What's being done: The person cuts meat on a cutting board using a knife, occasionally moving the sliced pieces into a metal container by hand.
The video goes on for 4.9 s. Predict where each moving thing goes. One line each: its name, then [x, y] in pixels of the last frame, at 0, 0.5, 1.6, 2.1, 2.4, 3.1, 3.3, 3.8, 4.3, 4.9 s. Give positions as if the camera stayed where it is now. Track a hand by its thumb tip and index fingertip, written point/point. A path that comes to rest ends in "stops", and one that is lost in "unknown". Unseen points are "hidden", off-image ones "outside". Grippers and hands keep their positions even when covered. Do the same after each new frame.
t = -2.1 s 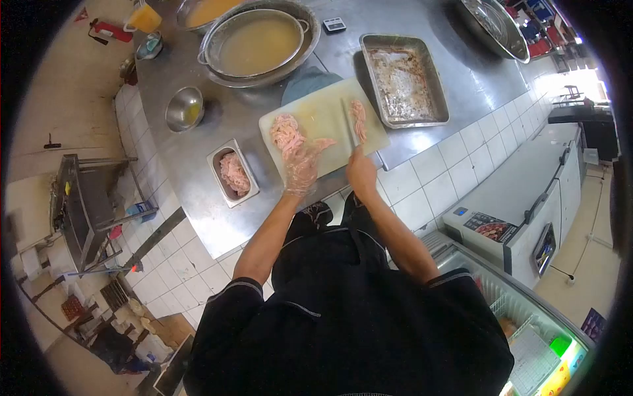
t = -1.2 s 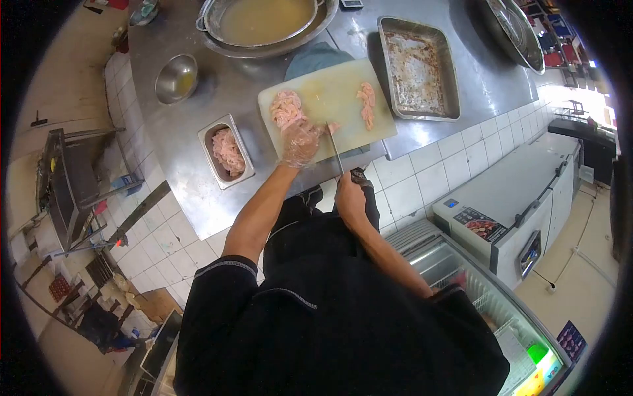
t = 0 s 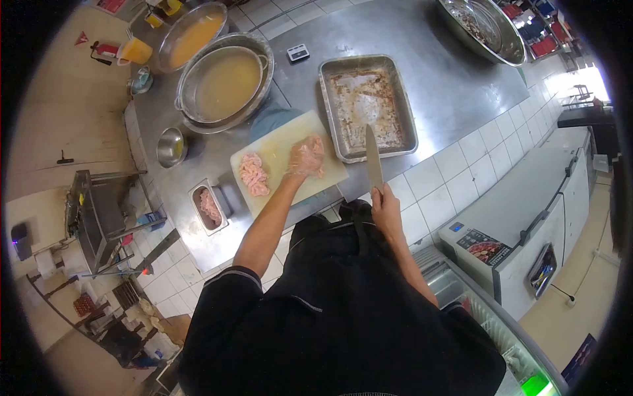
kitchen knife: [375, 170] [392, 167] [326, 174] [343, 174] [357, 177] [360, 178] [362, 175] [364, 175] [369, 175] [372, 176]
bunch of raw meat slices: [315, 150] [315, 167] [203, 205] hidden hidden hidden hidden hidden hidden hidden
strip of raw meat: hidden hidden hidden hidden [249, 175] [227, 175] [228, 165] [293, 160] [299, 161] [287, 157]
left hand: [324, 149]/[319, 150] [323, 175]/[321, 170] [205, 213]/[201, 209] [250, 180]/[243, 176] [257, 181]/[246, 172] [234, 170]/[230, 171] [235, 161]/[235, 164] [279, 163]/[273, 163] [305, 165]/[289, 160] [291, 154]/[292, 156]
right hand: [376, 189]/[377, 191] [393, 185]/[394, 187] [331, 193]/[334, 189] [345, 194]/[348, 194] [357, 197]/[359, 197] [360, 196]/[361, 197] [361, 195]/[363, 194] [364, 196]/[365, 196] [367, 197]/[368, 196] [369, 196]/[371, 195]

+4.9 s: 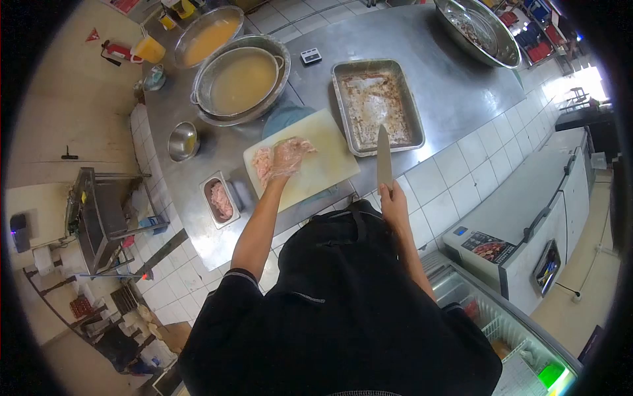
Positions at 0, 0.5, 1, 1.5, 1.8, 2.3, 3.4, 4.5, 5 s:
kitchen knife: [385, 166] [383, 166] [332, 161] [328, 165] [331, 163] [331, 156] [329, 177] [332, 181] [306, 147]
strip of raw meat: [304, 148] [319, 132] [313, 156] [308, 159] [301, 161] [312, 156] [312, 158] [313, 157] [295, 161]
left hand: [308, 145]/[308, 146] [325, 126]/[326, 126] [307, 154]/[304, 155] [296, 160]/[289, 155] [276, 157]/[270, 149] [310, 168]/[314, 160] [309, 163]/[313, 155] [310, 163]/[311, 156] [295, 168]/[299, 161]
right hand: [382, 185]/[383, 185] [382, 185]/[383, 184] [338, 177]/[342, 178] [337, 180]/[341, 180] [337, 178]/[341, 180] [334, 173]/[338, 172] [334, 194]/[338, 195] [336, 202]/[339, 199] [308, 161]/[312, 159]

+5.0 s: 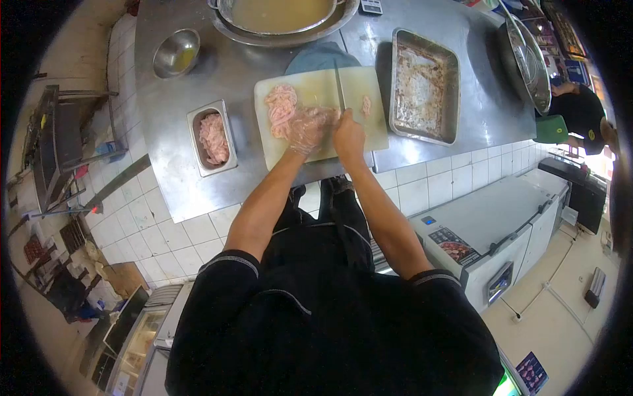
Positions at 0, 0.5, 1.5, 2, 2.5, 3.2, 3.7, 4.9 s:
kitchen knife: [342, 102] [341, 127] [338, 96] [354, 150] [378, 115] [392, 133] [346, 109] [356, 114]
left hand: [324, 123]/[333, 116] [322, 119]/[328, 114] [326, 119]/[328, 116] [322, 119]/[325, 115] [334, 114]/[331, 106] [330, 112]/[321, 110] [332, 130]/[337, 122] [324, 127]/[331, 119]
right hand: [341, 119]/[345, 118] [340, 152]/[343, 149] [344, 117]/[346, 116] [360, 175]/[361, 173] [379, 136]/[381, 134] [392, 149]/[393, 151] [350, 130]/[354, 130] [360, 137]/[362, 133]

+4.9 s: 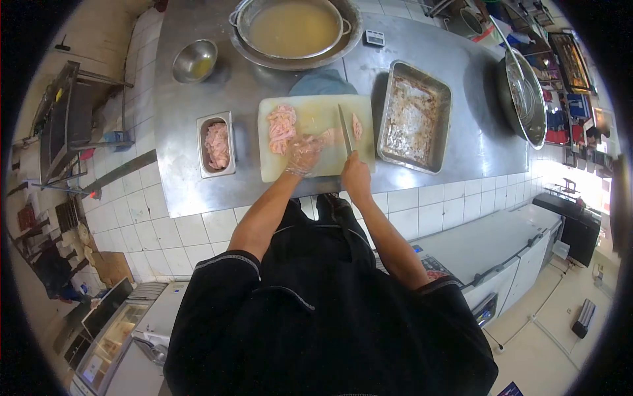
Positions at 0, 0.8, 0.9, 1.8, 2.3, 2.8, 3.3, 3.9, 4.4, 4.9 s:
kitchen knife: [347, 139] [348, 165] [349, 166] [317, 124] [323, 138] [333, 156] [370, 140] [416, 168] [418, 173] [380, 159]
strip of raw meat: [324, 138] [322, 139] [322, 139] [311, 141] [317, 144] [312, 143] [317, 140] hidden hidden hidden
bunch of raw meat slices: [357, 127] [357, 127] [357, 127] [357, 127] [357, 127] [357, 127] [357, 127] [354, 124] [340, 149] [216, 140]
left hand: [317, 148]/[324, 141] [317, 145]/[323, 139] [317, 146]/[323, 139] [310, 151]/[315, 144] [311, 150]/[314, 146] [315, 147]/[319, 143] [316, 143]/[315, 136] [364, 135]/[361, 126] [354, 155]/[350, 154] [224, 144]/[222, 140]
right hand: [349, 160]/[351, 156] [355, 188]/[357, 184] [356, 188]/[359, 184] [321, 140]/[325, 139] [330, 163]/[333, 156] [339, 176]/[342, 176] [370, 162]/[373, 166] [412, 189]/[410, 190] [417, 191]/[415, 195] [381, 181]/[379, 179]

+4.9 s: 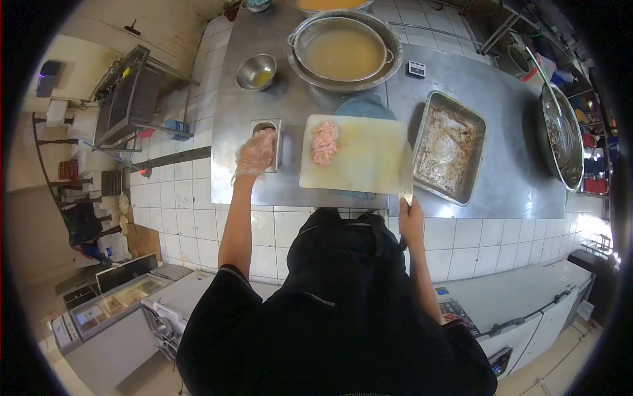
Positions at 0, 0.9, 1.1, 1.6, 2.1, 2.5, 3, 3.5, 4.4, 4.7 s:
kitchen knife: [407, 180] [391, 188] [386, 179] [395, 172] [401, 177] [398, 189] [398, 189] [398, 176] [405, 174] [410, 179]
wide piece of raw meat: hidden hidden hidden hidden hidden hidden hidden hidden [326, 135] [368, 142]
left hand: [270, 144]/[269, 140] [280, 106]/[301, 96] [282, 114]/[301, 101] [306, 141]/[313, 125] [315, 135]/[320, 123] [327, 116]/[326, 100] [321, 104]/[318, 93] [328, 151]/[326, 143] [329, 131]/[332, 133] [372, 130]/[375, 131]
right hand: [404, 199]/[404, 199] [378, 205]/[384, 204] [381, 197]/[399, 186] [392, 197]/[405, 179] [384, 202]/[398, 186] [346, 180]/[344, 173] [319, 179]/[320, 171] [395, 206]/[405, 188] [393, 191]/[397, 187] [406, 196]/[408, 195]

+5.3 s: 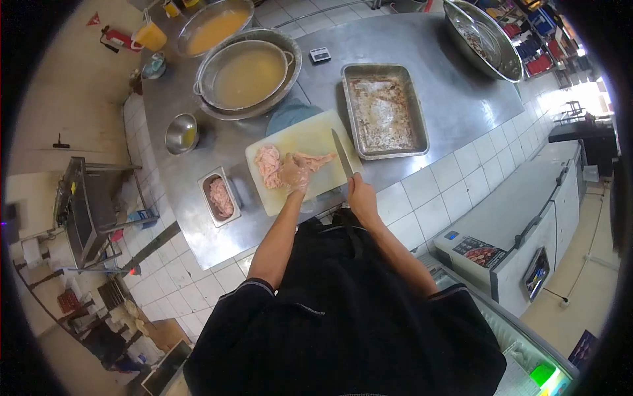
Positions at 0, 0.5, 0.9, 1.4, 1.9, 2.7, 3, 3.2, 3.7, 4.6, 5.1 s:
kitchen knife: [345, 163] [336, 169] [333, 166] [318, 149] [322, 166] [321, 144] [316, 144] [327, 163] [329, 146] [368, 166] [354, 171]
left hand: [300, 155]/[296, 158] [294, 147]/[290, 147] [281, 161]/[273, 149] [309, 166]/[314, 157] [308, 163]/[313, 160] [315, 160]/[315, 155] [313, 161]/[318, 155] [314, 159]/[316, 154] [326, 187]/[328, 177] [311, 142]/[308, 144] [303, 152]/[299, 155]
right hand: [350, 180]/[354, 183] [343, 185]/[346, 186] [341, 184]/[344, 184] [327, 167]/[330, 166] [332, 188]/[334, 187] [330, 161]/[333, 157] [328, 161]/[329, 154] [338, 183]/[339, 182] [336, 162]/[339, 163] [367, 179]/[370, 183] [356, 186]/[360, 190]

